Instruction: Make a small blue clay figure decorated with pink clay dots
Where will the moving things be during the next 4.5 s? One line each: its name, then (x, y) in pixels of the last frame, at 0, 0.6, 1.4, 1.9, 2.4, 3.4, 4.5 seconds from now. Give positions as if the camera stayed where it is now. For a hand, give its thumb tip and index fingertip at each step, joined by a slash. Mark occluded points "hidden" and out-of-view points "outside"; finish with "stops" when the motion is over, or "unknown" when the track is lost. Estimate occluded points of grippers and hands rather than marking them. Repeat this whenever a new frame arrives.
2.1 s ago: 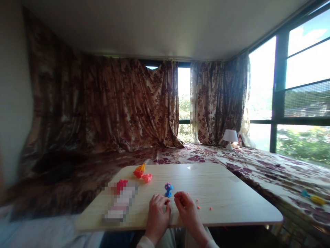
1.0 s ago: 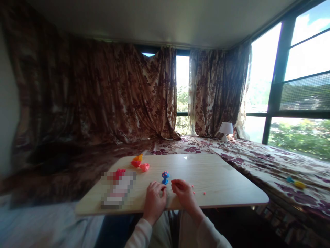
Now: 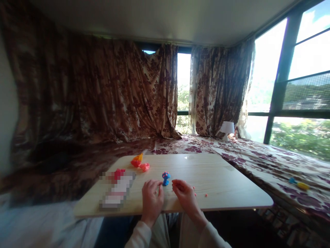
left hand: (160, 186)/(164, 183) (164, 181)/(162, 166) (166, 180)/(167, 172) unknown
right hand: (172, 184)/(171, 183) (173, 175)/(169, 175) (172, 177)/(169, 177) (173, 179)/(166, 174) (175, 182)/(166, 173) (178, 178)/(172, 170) (183, 177)/(178, 172)

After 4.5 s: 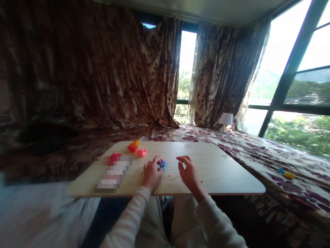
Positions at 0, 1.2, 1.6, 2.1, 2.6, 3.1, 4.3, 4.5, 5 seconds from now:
left hand: (159, 168)/(160, 155) (160, 167)/(163, 156) (161, 167)/(162, 157) (163, 166)/(164, 158) (163, 166)/(165, 158) (163, 164)/(163, 158) (161, 163)/(159, 155) stops
right hand: (180, 163)/(175, 159) (170, 163)/(166, 163) (168, 163)/(165, 164) (167, 163)/(163, 162) (168, 164)/(164, 163) (170, 167)/(162, 161) (165, 166)/(166, 163) stops

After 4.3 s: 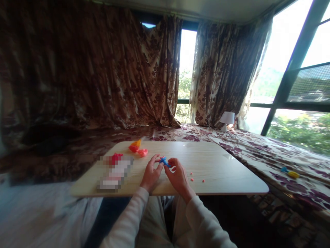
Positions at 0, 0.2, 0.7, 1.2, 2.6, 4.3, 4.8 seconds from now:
left hand: (163, 163)/(161, 155) (163, 162)/(161, 156) (162, 161)/(162, 157) (161, 160)/(162, 158) (165, 164)/(165, 161) unknown
right hand: (167, 166)/(168, 163) (167, 166)/(168, 163) (168, 166)/(168, 163) (169, 165)/(168, 163) (166, 166)/(165, 162) (173, 165)/(166, 160) (174, 167)/(166, 165)

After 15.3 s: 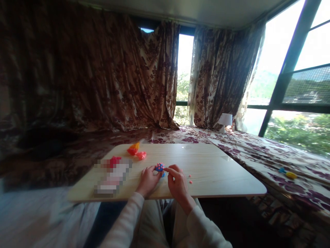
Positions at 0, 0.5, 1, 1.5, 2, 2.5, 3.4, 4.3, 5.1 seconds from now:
small pink clay dot: (190, 183) (190, 183) (190, 183) (190, 183) (190, 183) (190, 183) (174, 172) (177, 168) (169, 170)
right hand: (171, 173)/(162, 169) (168, 170)/(165, 170) (172, 168)/(167, 166) (173, 169)/(169, 165) (174, 166)/(172, 164) (197, 178)/(194, 179) (174, 174)/(172, 173) (179, 169)/(174, 170) (170, 171)/(167, 173)

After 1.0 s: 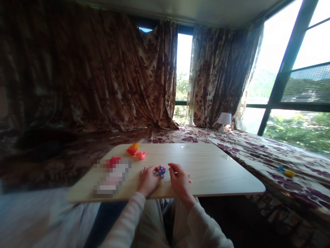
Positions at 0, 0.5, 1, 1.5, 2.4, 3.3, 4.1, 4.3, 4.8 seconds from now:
small pink clay dot: (190, 181) (190, 181) (190, 181) (190, 181) (173, 171) (176, 168) (168, 170) (167, 168) (167, 168)
left hand: (161, 174)/(161, 170) (162, 174)/(159, 172) (162, 174)/(159, 171) (150, 171)/(148, 166) (157, 181)/(159, 182) (159, 178)/(160, 178) (154, 175)/(155, 163) (158, 173)/(161, 159) (162, 172)/(163, 162)
right hand: (171, 168)/(167, 165) (172, 168)/(168, 165) (174, 165)/(171, 164) (196, 177)/(193, 178) (173, 174)/(171, 172) (178, 169)/(173, 169) (169, 171)/(167, 173) (168, 169)/(165, 169) (168, 169)/(164, 169)

